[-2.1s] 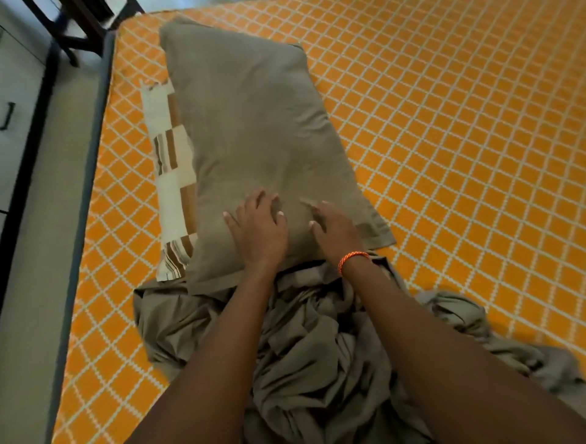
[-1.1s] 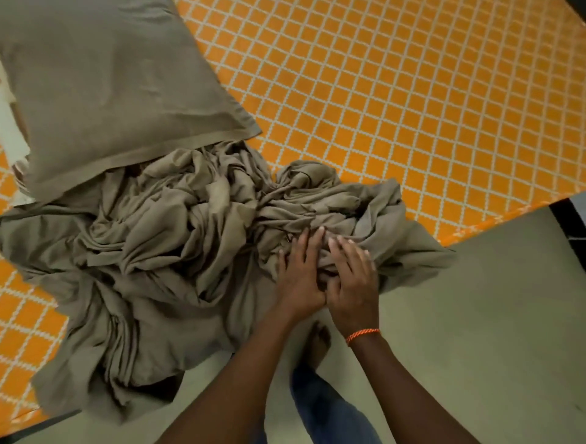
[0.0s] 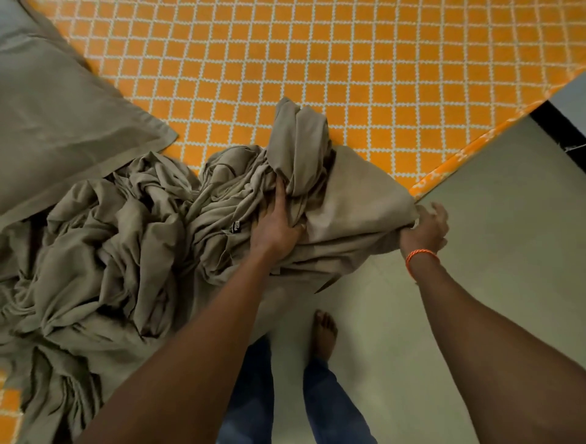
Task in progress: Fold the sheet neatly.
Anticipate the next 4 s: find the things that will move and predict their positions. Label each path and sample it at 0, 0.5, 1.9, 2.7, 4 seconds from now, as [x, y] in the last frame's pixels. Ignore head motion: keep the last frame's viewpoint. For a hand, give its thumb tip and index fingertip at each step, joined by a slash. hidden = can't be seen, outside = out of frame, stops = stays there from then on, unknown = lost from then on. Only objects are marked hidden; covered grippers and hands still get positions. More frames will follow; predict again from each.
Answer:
grey-brown bed sheet: [197, 252] [171, 278] hidden hidden hidden
left hand: [303, 224]/[277, 175] [334, 264]/[347, 249] unknown
right hand: [405, 227]/[408, 209] [353, 234]/[342, 232] unknown

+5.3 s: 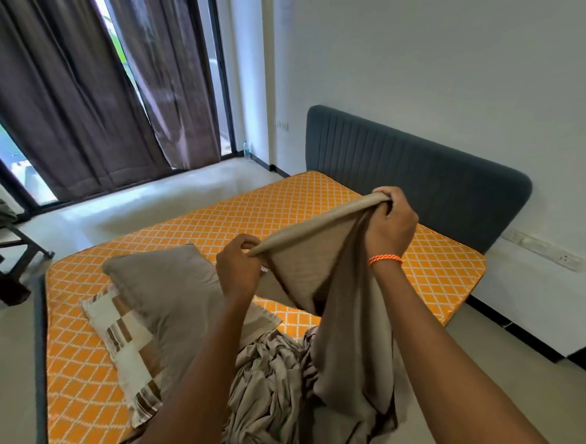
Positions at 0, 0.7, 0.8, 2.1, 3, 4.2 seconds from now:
grey-brown bed sheet: [325, 334] [311, 361] [311, 365] [267, 412] [262, 422] [253, 413]
left hand: [255, 257]/[262, 245] [294, 235]/[307, 242] [292, 238]/[308, 243] [231, 426]/[242, 422] outside [191, 290]/[198, 291]
right hand: [390, 202]/[378, 192] [302, 276]/[307, 254] [301, 276]/[308, 256] [272, 369]/[270, 368] outside [214, 291]/[228, 314]

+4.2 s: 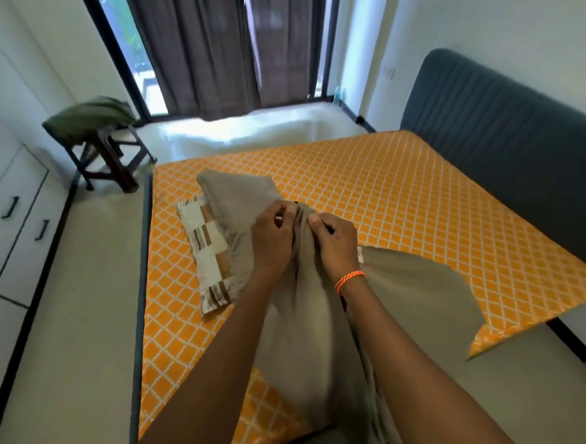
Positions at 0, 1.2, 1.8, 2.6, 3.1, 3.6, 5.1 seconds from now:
grey-brown bed sheet: [325, 330] [413, 220] [385, 251] [352, 300] [362, 299] [364, 301] [380, 298]
left hand: [291, 206]/[297, 210] [427, 83]/[423, 143] [375, 113]/[387, 93] [323, 134]/[331, 135] [354, 188]/[346, 173] [363, 194]/[360, 195] [378, 185]/[385, 176]
right hand: [312, 215]/[320, 239] outside/[436, 29] [448, 62]/[424, 86] [411, 138]/[422, 134] [380, 184]/[380, 176] [369, 191]/[368, 184] [391, 189]/[387, 173]

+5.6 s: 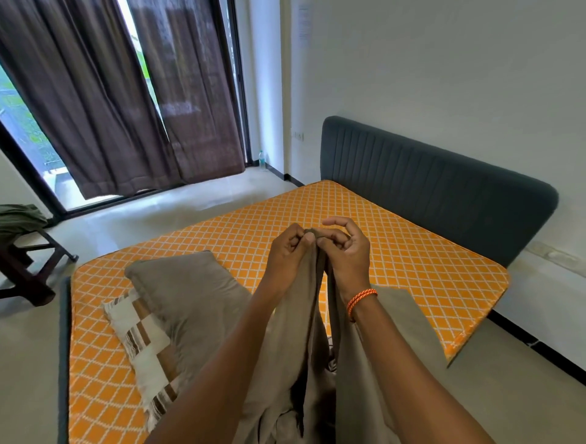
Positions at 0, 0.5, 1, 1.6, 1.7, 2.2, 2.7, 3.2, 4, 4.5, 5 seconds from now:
grey-brown bed sheet: [325, 362] [337, 356] [354, 364] [365, 364] [367, 363] [373, 353] [374, 338] [365, 311] [370, 221] [400, 81] [377, 147]
left hand: [312, 234]/[306, 248] [344, 208]/[341, 222] [375, 208]/[373, 218] [382, 217]/[383, 228] [386, 222]/[390, 233] [393, 206]/[390, 217] [383, 180]/[386, 187] [365, 153]/[367, 160] [286, 64]/[295, 70] outside [247, 11]/[260, 15]
right hand: [321, 239]/[325, 225] [353, 254]/[345, 252] [365, 237]/[373, 245] [398, 238]/[397, 250] [401, 236]/[398, 244] [392, 240]/[399, 256] [374, 255]/[381, 273] [363, 266]/[361, 285] [435, 127]/[431, 130] outside [447, 10]/[481, 12]

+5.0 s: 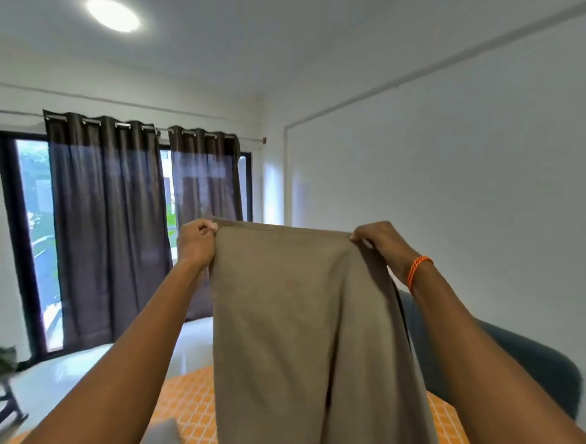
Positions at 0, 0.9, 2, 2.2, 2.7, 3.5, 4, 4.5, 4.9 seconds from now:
grey-brown bed sheet: [311, 343] outside outside outside outside outside outside outside outside
left hand: [212, 228]/[220, 232] [244, 293]/[252, 299] [265, 395]/[277, 390] [295, 421]/[312, 417] [320, 428]/[327, 423] [304, 413]/[302, 418] [285, 383]/[279, 393] [265, 365]/[263, 365] [252, 403]/[246, 392]
right hand: [351, 239]/[369, 248] [357, 441]/outside [335, 405]/[326, 403] [324, 421]/[315, 423] [319, 420]/[319, 421] [323, 420]/[329, 437] outside outside [356, 437]/outside

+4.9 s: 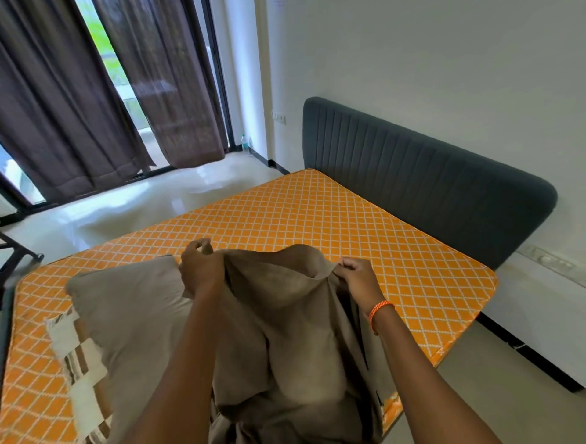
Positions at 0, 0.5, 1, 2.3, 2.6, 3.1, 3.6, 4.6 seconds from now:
grey-brown bed sheet: [298, 348] [294, 378] [298, 378] [295, 349] [296, 341] [301, 323] [301, 334] [314, 344]
left hand: [223, 247]/[214, 237] [277, 286]/[293, 280] [288, 275]/[291, 282] [266, 208]/[267, 209] [258, 199]/[258, 201] [218, 203]/[216, 205] [278, 213]/[282, 210] [278, 226]/[283, 225]
right hand: [336, 269]/[335, 282] [290, 275]/[302, 292] [300, 272]/[318, 288] [321, 262]/[318, 263] [329, 272]/[341, 300] [376, 237]/[367, 237] [313, 215]/[329, 231] [334, 244]/[337, 248]

